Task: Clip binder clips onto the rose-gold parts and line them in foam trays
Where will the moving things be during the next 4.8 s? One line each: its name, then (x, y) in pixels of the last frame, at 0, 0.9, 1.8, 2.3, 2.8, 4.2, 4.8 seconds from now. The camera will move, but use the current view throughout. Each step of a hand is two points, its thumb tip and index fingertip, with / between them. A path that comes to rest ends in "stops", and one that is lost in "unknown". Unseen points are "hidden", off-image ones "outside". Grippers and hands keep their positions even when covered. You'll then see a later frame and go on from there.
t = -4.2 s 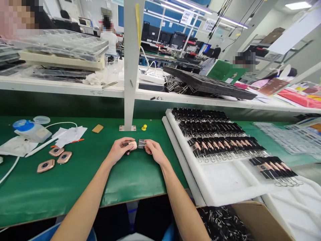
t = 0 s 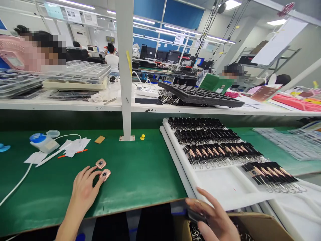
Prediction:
rose-gold watch case: (105, 175) (131, 146) (130, 146) (132, 146) (133, 148) (125, 145) (125, 145)
black binder clip: (196, 216) (141, 148) (140, 147) (140, 147) (137, 149) (125, 153) (124, 153)
left hand: (102, 176)/(101, 175) (132, 146)/(128, 144) (132, 146)/(130, 143) (134, 147)/(132, 143) (135, 149)/(133, 145) (128, 145)/(128, 142) (128, 146)/(128, 143)
right hand: (188, 212)/(184, 190) (144, 143)/(143, 145) (144, 145)/(143, 147) stops

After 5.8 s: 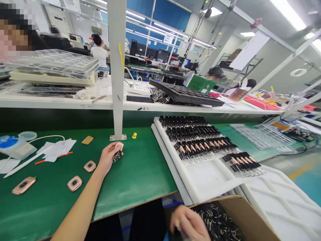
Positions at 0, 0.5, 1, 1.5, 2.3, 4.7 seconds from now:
rose-gold watch case: (119, 147) (124, 151) (124, 151) (124, 150) (123, 151) (228, 164)
rose-gold watch case: (90, 166) (90, 166) (90, 166) (90, 166) (90, 166) (128, 151)
black binder clip: (117, 155) (117, 152) (117, 153) (118, 153) (116, 152) (223, 159)
black binder clip: hidden (131, 147) (129, 148) (133, 144) (129, 148) (233, 170)
left hand: (122, 145)/(121, 143) (129, 152)/(128, 148) (128, 152)/(128, 149) (128, 150)/(127, 146) (128, 151)/(126, 145) (134, 154)/(132, 150)

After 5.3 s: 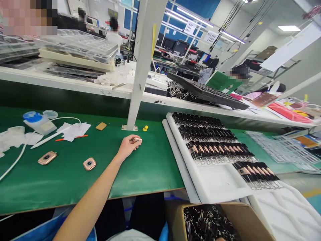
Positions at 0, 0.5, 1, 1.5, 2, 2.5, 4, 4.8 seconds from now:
rose-gold watch case: (137, 141) (137, 140) (137, 139) (140, 140) (140, 142) (138, 138) (139, 142) (140, 147)
black binder clip: hidden (158, 218) (147, 141) (143, 143) (142, 145) (132, 146) (134, 148) (132, 150)

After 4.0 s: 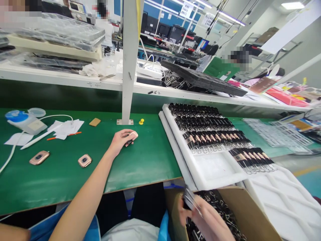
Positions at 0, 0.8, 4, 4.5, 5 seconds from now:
rose-gold watch case: (133, 135) (134, 141) (233, 159) stops
rose-gold watch case: (85, 161) (85, 161) (132, 132) stops
black binder clip: (129, 143) (128, 145) (227, 154) stops
black binder clip: hidden (144, 144) (236, 166) stops

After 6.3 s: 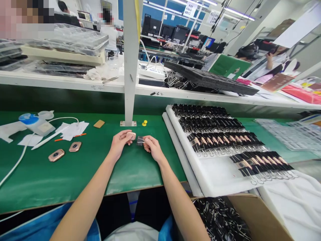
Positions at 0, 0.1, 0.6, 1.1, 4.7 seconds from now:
black binder clip: (140, 141) (140, 142) (140, 142) (140, 141) (130, 146)

